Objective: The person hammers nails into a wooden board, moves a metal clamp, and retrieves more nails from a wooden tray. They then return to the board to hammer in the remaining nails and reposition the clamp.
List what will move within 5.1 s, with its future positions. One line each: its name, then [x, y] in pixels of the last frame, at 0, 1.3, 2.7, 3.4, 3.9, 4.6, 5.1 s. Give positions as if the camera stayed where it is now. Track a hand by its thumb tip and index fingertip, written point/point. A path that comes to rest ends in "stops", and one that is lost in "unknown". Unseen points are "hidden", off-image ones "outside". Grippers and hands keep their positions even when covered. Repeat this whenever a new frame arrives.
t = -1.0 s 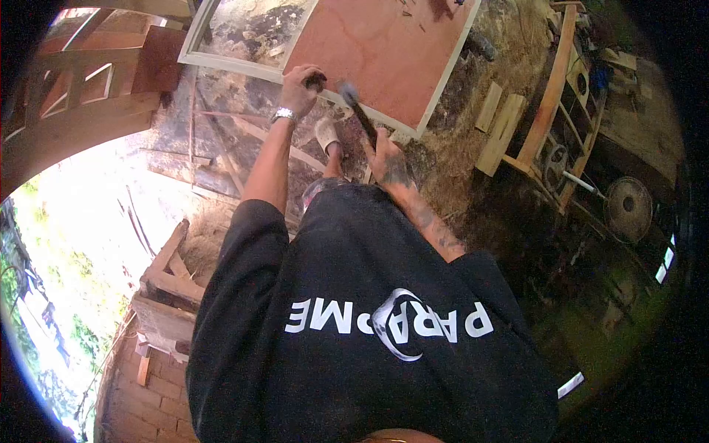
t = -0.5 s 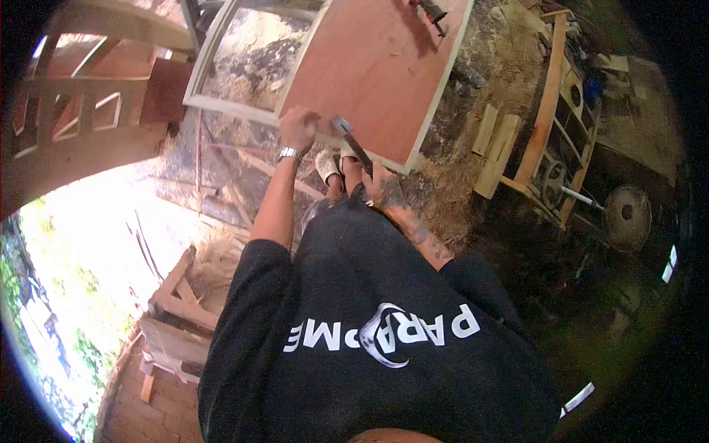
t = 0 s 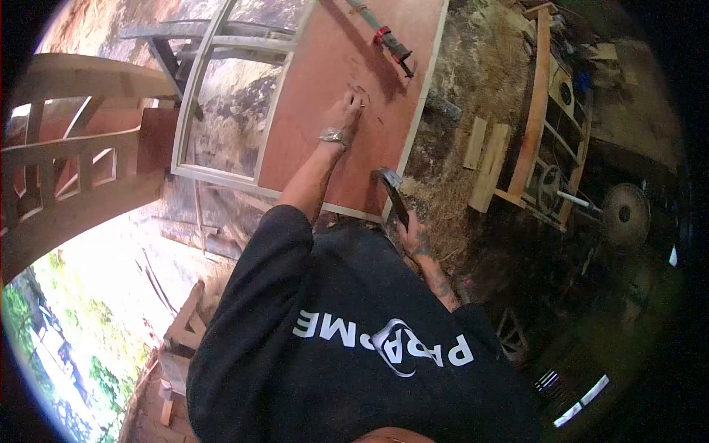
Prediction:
claw hammer with dark wooden handle: [395, 198] [356, 216] [278, 201] [279, 206] [285, 209] [283, 206] [314, 196]
small metal nail: [356, 93] [262, 185] [263, 182] hidden hidden hidden hidden
left hand: [358, 109]/[360, 100] [256, 188]/[262, 181] [256, 188]/[261, 182] [253, 178]/[249, 165] [254, 180]/[253, 166] [246, 179]/[249, 164] [265, 181]/[257, 157]
right hand: [400, 220]/[405, 214] [341, 243]/[359, 237] [283, 238]/[296, 221] [281, 240]/[294, 225] [278, 238]/[288, 223] [287, 231]/[294, 223] [313, 219]/[323, 209]

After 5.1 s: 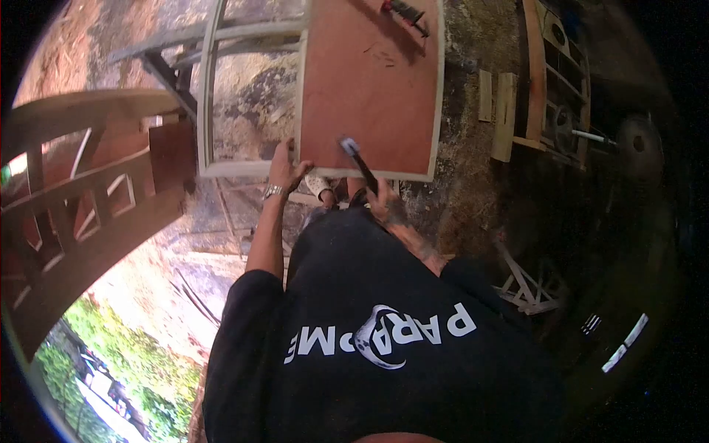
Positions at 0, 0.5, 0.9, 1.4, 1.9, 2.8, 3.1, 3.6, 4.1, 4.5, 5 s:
claw hammer with dark wooden handle: [362, 165] [424, 154] [421, 156] [361, 183] [320, 213] [320, 175] [317, 172] [318, 171] [315, 163] [317, 159] [335, 194]
small metal nail: hidden [371, 41] [349, 55] [291, 119] [306, 129] [307, 134] [307, 128] [306, 128] [309, 128] hidden hidden
left hand: [309, 159]/[295, 137] [368, 50]/[366, 45] [348, 60]/[346, 55] [284, 116]/[293, 114] [301, 127]/[307, 129] [300, 127]/[307, 130] [298, 122]/[307, 127] [298, 122]/[306, 126] [299, 121]/[308, 125] [304, 113]/[311, 111] [296, 116]/[309, 112]
right hand: [367, 188]/[374, 177] [427, 176]/[436, 168] [423, 175]/[432, 170] [342, 195]/[339, 202] [297, 227]/[296, 228] [303, 188]/[309, 186] [301, 186]/[305, 186] [298, 184]/[310, 177] [303, 182]/[311, 181] [304, 177]/[310, 176] [296, 185]/[309, 182]

